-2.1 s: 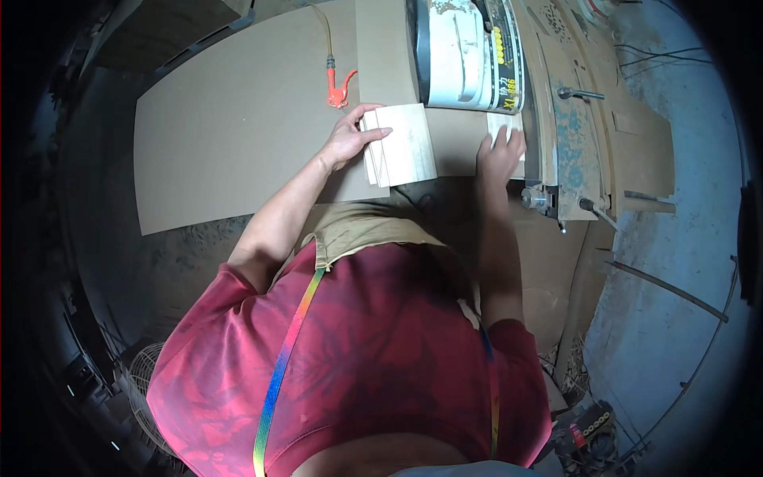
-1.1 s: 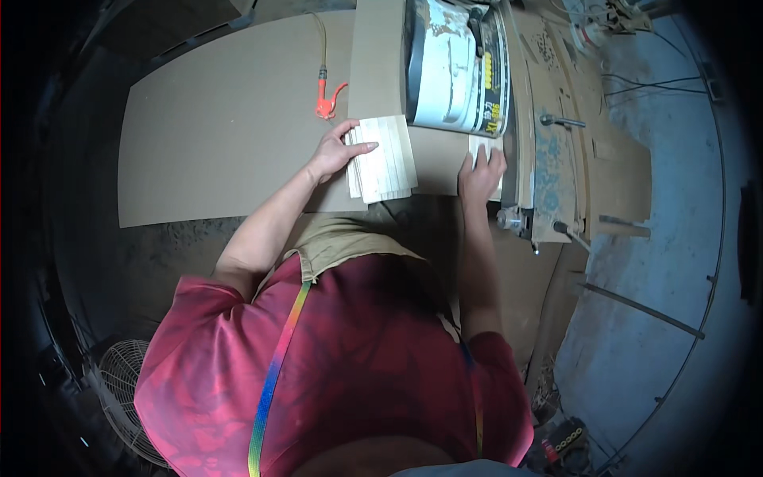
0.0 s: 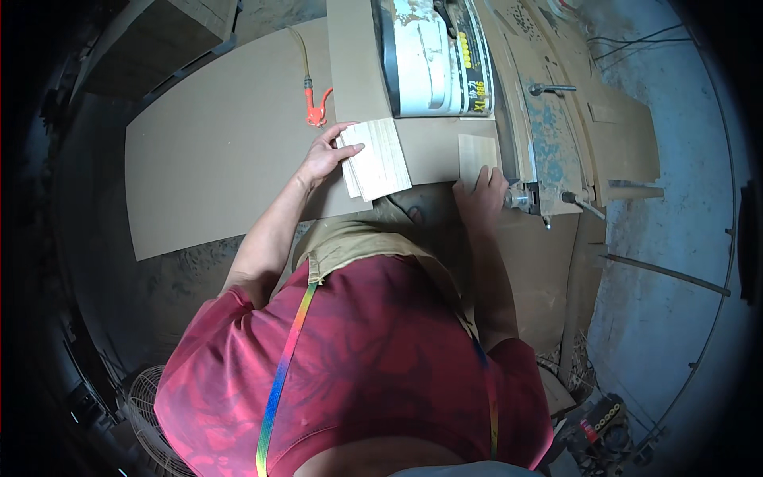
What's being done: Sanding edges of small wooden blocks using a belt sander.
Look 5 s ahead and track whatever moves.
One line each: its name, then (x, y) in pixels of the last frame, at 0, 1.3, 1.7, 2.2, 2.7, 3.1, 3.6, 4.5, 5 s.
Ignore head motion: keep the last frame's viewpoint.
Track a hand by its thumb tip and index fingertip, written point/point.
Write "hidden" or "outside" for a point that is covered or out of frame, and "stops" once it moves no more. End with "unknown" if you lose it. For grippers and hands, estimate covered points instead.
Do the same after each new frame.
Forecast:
thin wooden block: hidden (480, 141) (476, 125) hidden hidden hidden hidden hidden hidden
thin wooden block: hidden hidden (392, 147) (481, 137) hidden hidden hidden hidden hidden
thin wooden block: hidden hidden hidden hidden (375, 148) (478, 155) (476, 126) hidden hidden
thin wooden block: hidden hidden hidden hidden hidden hidden hidden (384, 156) (467, 127)
left hand: (357, 151)/(358, 129) (359, 146)/(358, 128) (372, 146)/(367, 130) (369, 143)/(368, 130) (357, 133)/(360, 126) (359, 146)/(361, 131) (368, 145)/(362, 130) stops
right hand: (463, 189)/(482, 171) (462, 160)/(475, 143) (382, 176)/(401, 148) (466, 148)/(479, 134) (365, 173)/(382, 143) (462, 169)/(479, 155) (377, 175)/(394, 149) (389, 185)/(405, 155) (417, 145)/(433, 127)

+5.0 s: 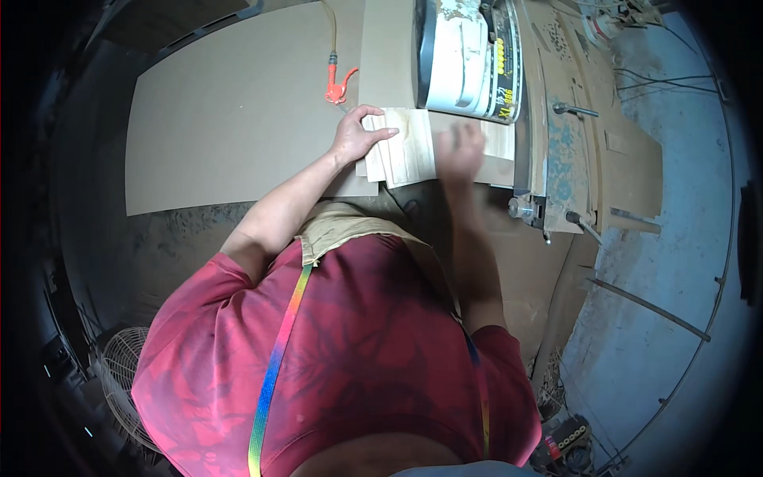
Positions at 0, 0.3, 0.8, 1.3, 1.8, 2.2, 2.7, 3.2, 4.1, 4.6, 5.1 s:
stack of thin wooden blocks: (399, 145) (388, 145) (386, 142) (395, 146) (391, 147) (392, 146) (383, 145) (393, 146) (392, 144) (403, 145) (387, 141)
thin wooden block: hidden hidden (417, 137) (498, 151) hidden hidden hidden hidden hidden hidden hidden
thin wooden block: hidden hidden hidden hidden hidden hidden (413, 151) (500, 138) hidden hidden hidden
thin wooden block: hidden hidden hidden hidden hidden hidden hidden hidden (412, 138) (493, 161) (496, 131)
left hand: (386, 130)/(381, 115) (378, 117)/(377, 106) (365, 115)/(371, 98) (386, 132)/(377, 102) (383, 129)/(376, 106) (379, 136)/(381, 107) (379, 132)/(377, 114) (381, 129)/(380, 109) (379, 124)/(380, 107) (378, 131)/(381, 108) (384, 125)/(380, 107)
right hand: (434, 140)/(454, 124) (383, 160)/(405, 134) (399, 167)/(416, 147) (434, 141)/(456, 126) (428, 171)/(453, 154) (457, 146)/(481, 136) (402, 182)/(424, 154) (453, 135)/(472, 123) (406, 160)/(416, 138) (479, 172)/(495, 165) (398, 163)/(416, 142)

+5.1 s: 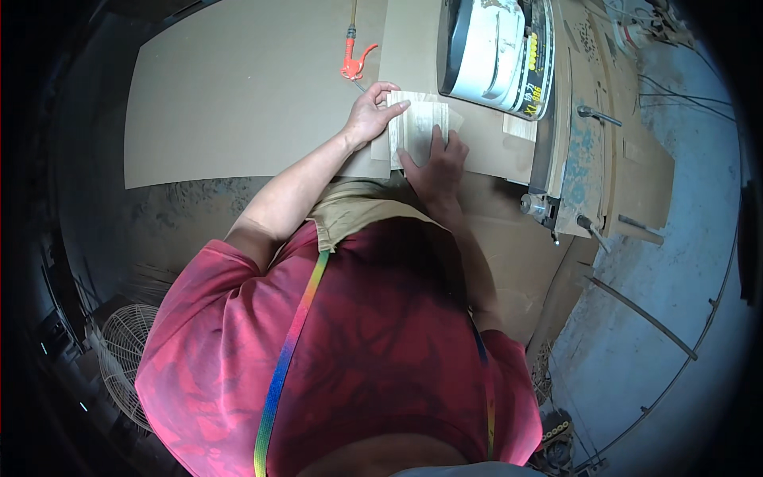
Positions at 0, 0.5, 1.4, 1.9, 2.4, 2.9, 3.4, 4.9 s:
stack of thin wooden blocks: (404, 124) (411, 129) (414, 133) (402, 127) (419, 132) (416, 130) (407, 124) (425, 137)
thin wooden block: (428, 129) (510, 154) hidden hidden hidden hidden hidden hidden
thin wooden block: hidden hidden (512, 156) (520, 124) hidden hidden hidden hidden
thin wooden block: hidden hidden hidden (422, 127) (518, 138) hidden hidden hidden
thin wooden block: hidden hidden hidden hidden hidden (494, 162) (519, 129) hidden
left hand: (402, 106)/(399, 88) (395, 112)/(400, 93) (402, 117)/(400, 104) (404, 113)/(395, 101) (406, 117)/(403, 103) (397, 109)/(397, 101) (400, 110)/(398, 104) (400, 114)/(400, 109)
right hand: (414, 148)/(436, 128) (489, 168)/(510, 160) (492, 175)/(509, 167) (411, 154)/(435, 134) (488, 129)/(505, 120) (473, 180)/(493, 170) (405, 148)/(425, 125) (469, 131)/(481, 119)

